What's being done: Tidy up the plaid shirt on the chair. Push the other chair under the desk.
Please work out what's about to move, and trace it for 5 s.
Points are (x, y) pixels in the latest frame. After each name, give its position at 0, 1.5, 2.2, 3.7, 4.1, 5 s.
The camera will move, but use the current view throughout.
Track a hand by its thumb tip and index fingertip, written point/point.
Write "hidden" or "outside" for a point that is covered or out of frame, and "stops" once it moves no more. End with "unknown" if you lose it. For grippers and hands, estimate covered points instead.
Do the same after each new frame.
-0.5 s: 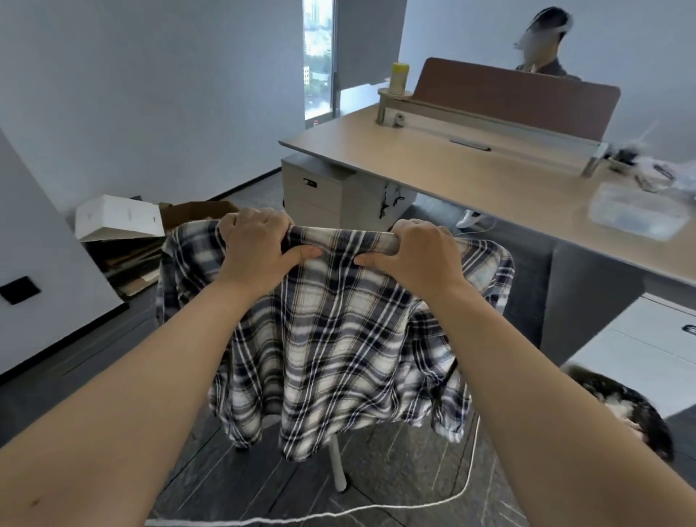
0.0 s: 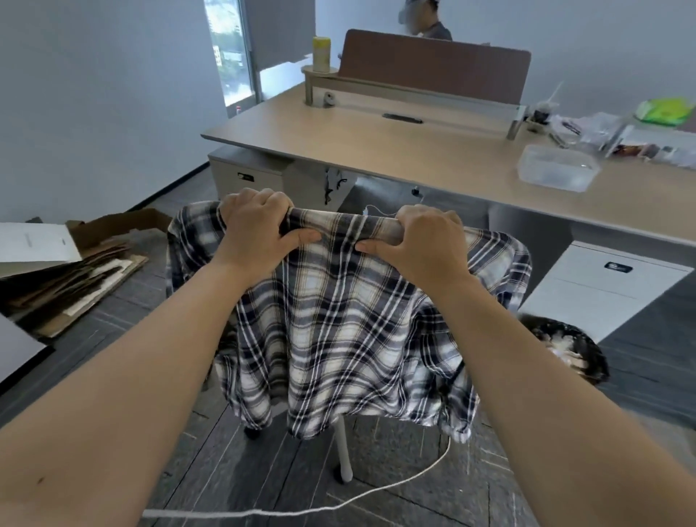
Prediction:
office chair draped with plaid shirt: (343, 315) (401, 179) (390, 154) (453, 269) stops
left hand: (317, 228)/(284, 212) (390, 128)/(371, 125) (393, 109)/(378, 104) outside outside outside
right hand: (353, 243)/(403, 243) (416, 135)/(439, 134) (413, 117)/(433, 115) outside outside unknown

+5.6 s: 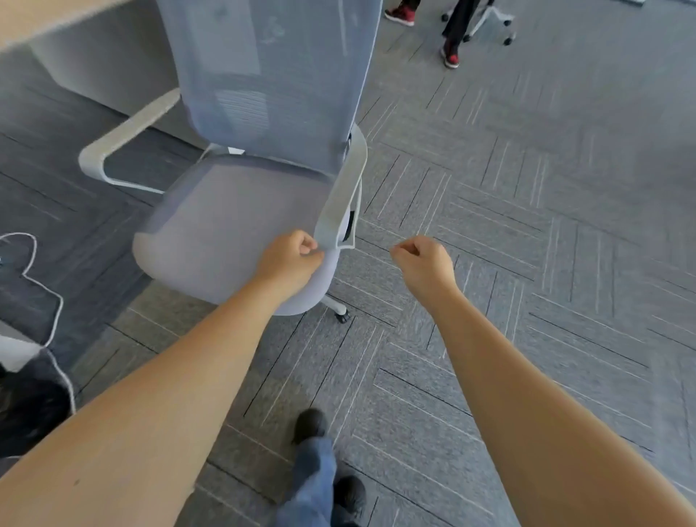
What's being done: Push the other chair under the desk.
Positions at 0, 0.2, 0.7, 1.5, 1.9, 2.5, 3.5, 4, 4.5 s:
gray mesh office chair: (261, 158) (261, 163) (258, 169) (295, 172) (295, 163) (291, 154) (262, 161) (197, 141) (123, 121)
left hand: (321, 247)/(319, 246) (334, 222)/(323, 211) (346, 214)/(327, 195) (378, 194)/(357, 189) (400, 20)/(377, 41) (371, 11)/(357, 22) outside outside outside
right hand: (396, 249)/(394, 253) (397, 220)/(394, 224) (385, 186)/(387, 187) (438, 143)/(436, 147) (434, 47)/(422, 51) outside outside outside outside

